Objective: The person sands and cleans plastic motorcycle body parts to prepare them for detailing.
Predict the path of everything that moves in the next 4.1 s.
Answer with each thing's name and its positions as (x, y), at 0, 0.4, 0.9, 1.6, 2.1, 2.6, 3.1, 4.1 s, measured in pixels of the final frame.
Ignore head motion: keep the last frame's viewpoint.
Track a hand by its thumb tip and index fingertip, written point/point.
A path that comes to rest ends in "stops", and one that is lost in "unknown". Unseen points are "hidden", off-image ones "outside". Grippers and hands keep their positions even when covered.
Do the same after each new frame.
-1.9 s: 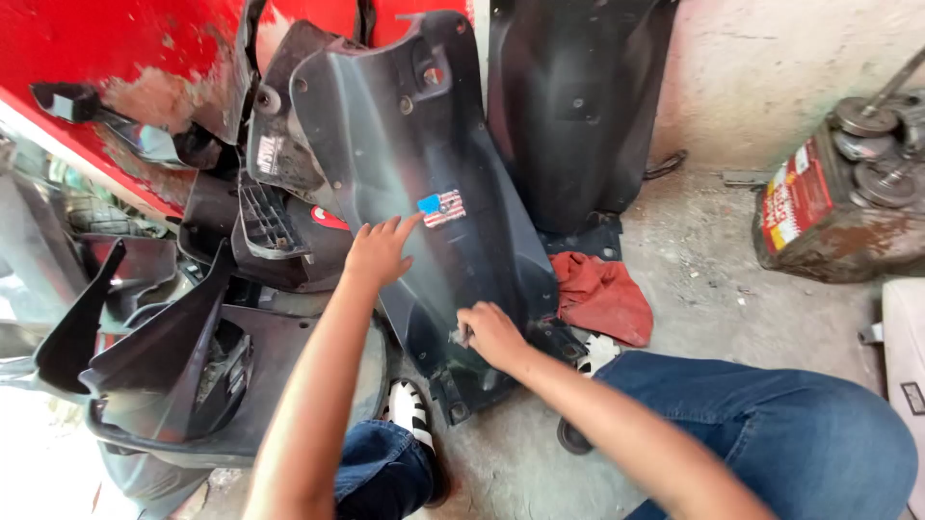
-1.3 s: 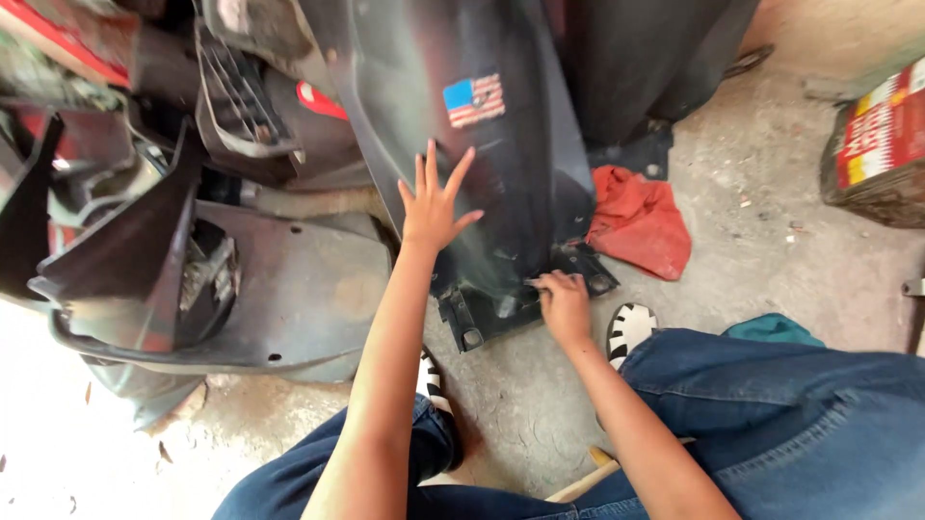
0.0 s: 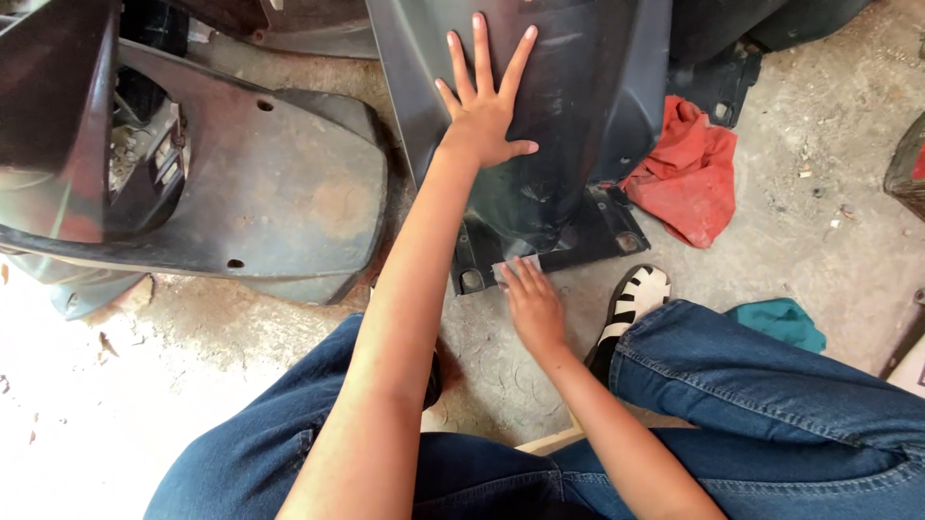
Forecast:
small gray sandpaper piece: (515, 269) (510, 263) (477, 268) (467, 280) (477, 253) (478, 266) (479, 268) (478, 249)
left hand: (530, 153)/(529, 37) (528, 145)/(532, 33) (525, 141)/(527, 35) (525, 141)/(523, 37) (523, 144)/(522, 38) (524, 146)/(522, 39) (524, 146)/(524, 38) (487, 161)/(469, 47)
right hand: (507, 289)/(505, 265) (500, 274)/(500, 258) (476, 281)/(473, 295) (467, 294)/(466, 270) (485, 269)/(483, 259) (493, 278)/(482, 267) (483, 287)/(469, 264) (461, 264)/(471, 241)

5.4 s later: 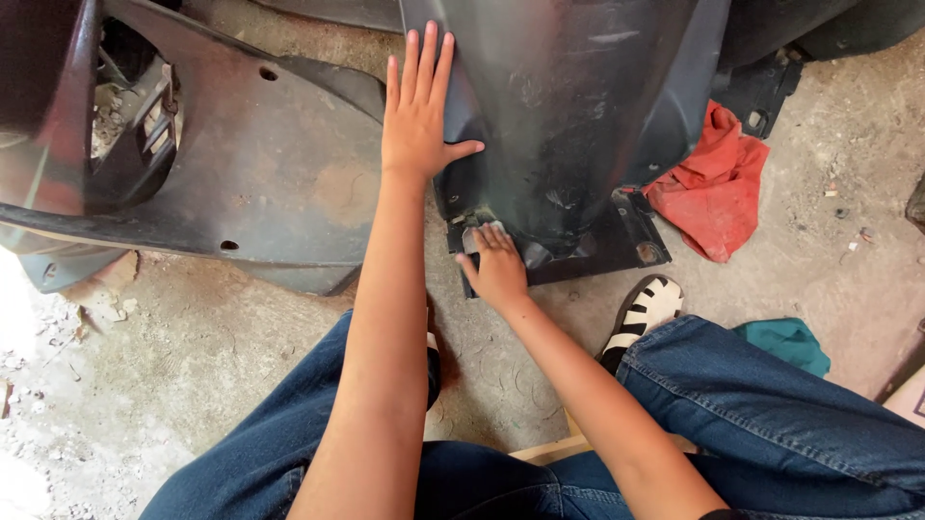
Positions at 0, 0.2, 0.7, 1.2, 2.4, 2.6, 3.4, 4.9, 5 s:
small gray sandpaper piece: (480, 237) (476, 231) (458, 243) (456, 236) (473, 250) (485, 236) (470, 267) (499, 268) (519, 249)
right hand: (460, 254)/(478, 227) (463, 246)/(474, 223) (438, 261)/(444, 241) (447, 255)/(452, 232) (449, 268)/(457, 251) (469, 248)/(479, 233) (459, 291)/(472, 256) (493, 292)/(490, 269) (521, 274)/(504, 243)

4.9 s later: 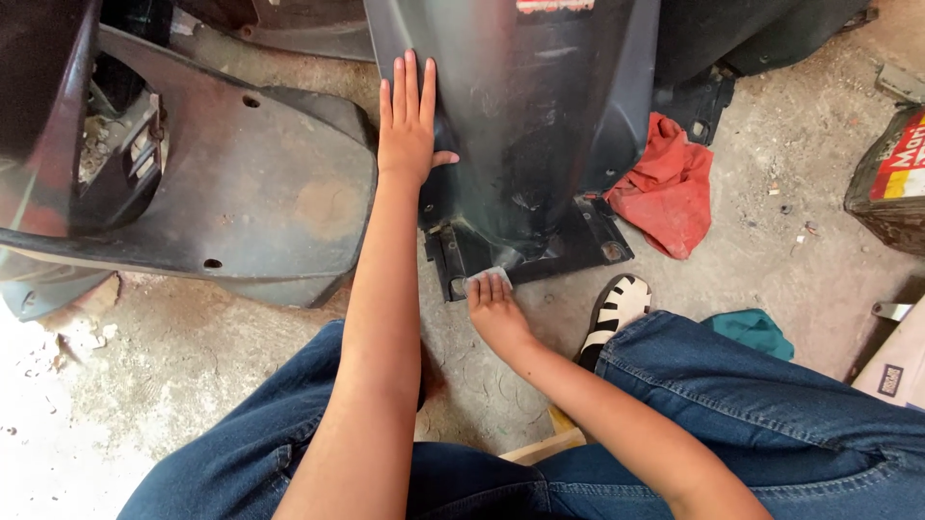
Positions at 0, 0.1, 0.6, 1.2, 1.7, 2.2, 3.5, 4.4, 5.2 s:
small gray sandpaper piece: (488, 279) (506, 259) (469, 275) (538, 264) (579, 236) (585, 212) (580, 231) (583, 226) (563, 231)
left hand: (454, 157)/(426, 60) (456, 159)/(424, 61) (459, 159)/(428, 61) (460, 157)/(431, 61) (462, 159)/(437, 63) (469, 162)/(441, 65) (490, 182)/(444, 100) (537, 124)/(430, 107) (530, 113)/(433, 71)
right hand: (484, 302)/(480, 279) (510, 284)/(492, 254) (470, 294)/(465, 273) (544, 292)/(535, 263) (591, 238)/(593, 232) (583, 216)/(581, 217) (579, 235)/(576, 228) (584, 235)/(586, 221) (557, 247)/(566, 222)

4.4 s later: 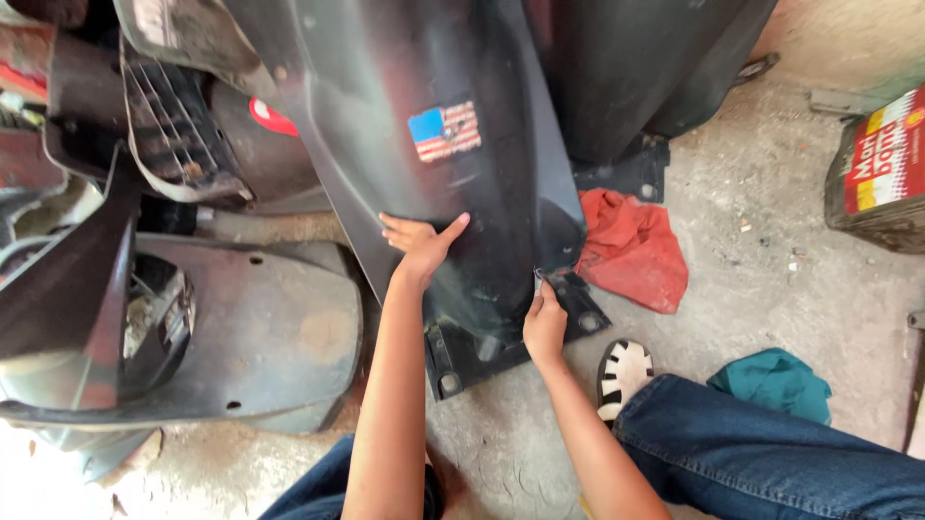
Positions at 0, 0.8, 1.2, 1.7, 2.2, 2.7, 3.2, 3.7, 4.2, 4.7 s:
small gray sandpaper piece: (539, 282) (522, 291) (522, 289) (511, 305) (495, 320) (481, 350) (528, 332) (488, 346) (553, 284) (533, 273)
left hand: (465, 216)/(381, 223) (454, 211)/(371, 200) stops
right hand: (541, 289)/(542, 276) (520, 306)/(523, 282) (520, 303)/(522, 294) (498, 322)/(513, 303) (496, 341)/(501, 316) (474, 373)/(480, 351) (510, 347)/(526, 334) (503, 363)/(496, 341) (564, 284)/(570, 267) (534, 285)/(532, 271)

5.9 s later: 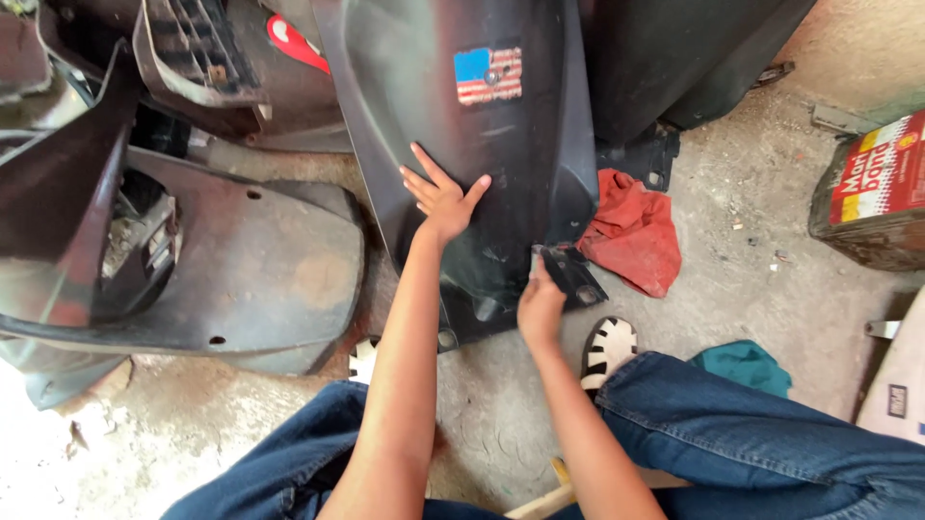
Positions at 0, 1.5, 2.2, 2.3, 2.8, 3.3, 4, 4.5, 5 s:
small gray sandpaper piece: (538, 256) hidden hidden hidden (443, 279) (482, 257) (534, 278) (512, 331) (465, 341)
left hand: (489, 181)/(409, 152) (483, 185)/(408, 153) (483, 184)/(406, 153) (482, 185)/(406, 155) (484, 190)/(408, 157) (484, 190)/(410, 158) (488, 194)/(419, 161) stops
right hand: (535, 277)/(537, 258) (463, 282)/(459, 272) (448, 299)/(434, 279) (446, 290)/(428, 269) (455, 301)/(444, 277) (481, 292)/(469, 279) (521, 305)/(523, 283) (506, 348)/(511, 320) (449, 367)/(450, 346)

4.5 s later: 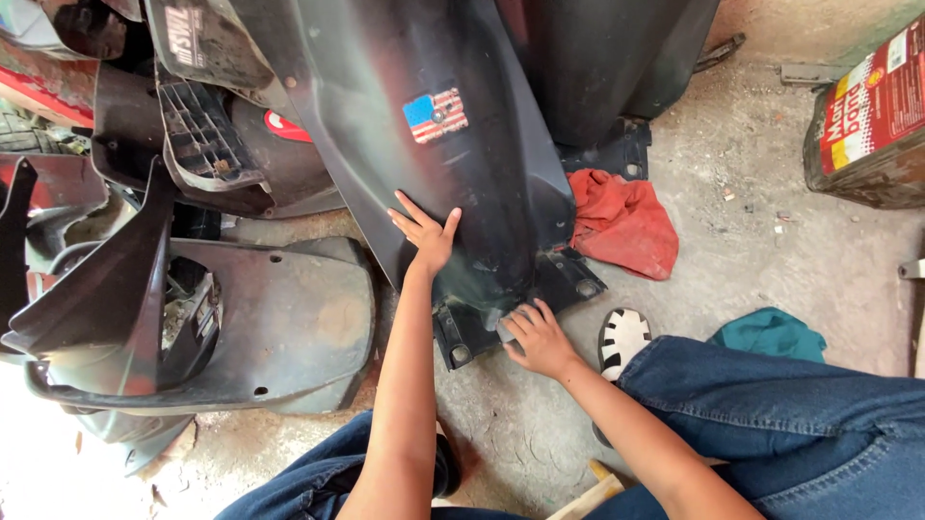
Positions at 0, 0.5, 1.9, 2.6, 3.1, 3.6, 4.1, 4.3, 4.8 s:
small gray sandpaper piece: (510, 329) (470, 348) (551, 292) (548, 277) (545, 273) (561, 266) (550, 260) stops
right hand: (508, 346)/(507, 319) (460, 374)/(457, 354) (538, 302)/(541, 288) (551, 296)/(546, 280) (534, 286)/(540, 272) (549, 279)/(556, 265) (538, 275)/(543, 259) stops

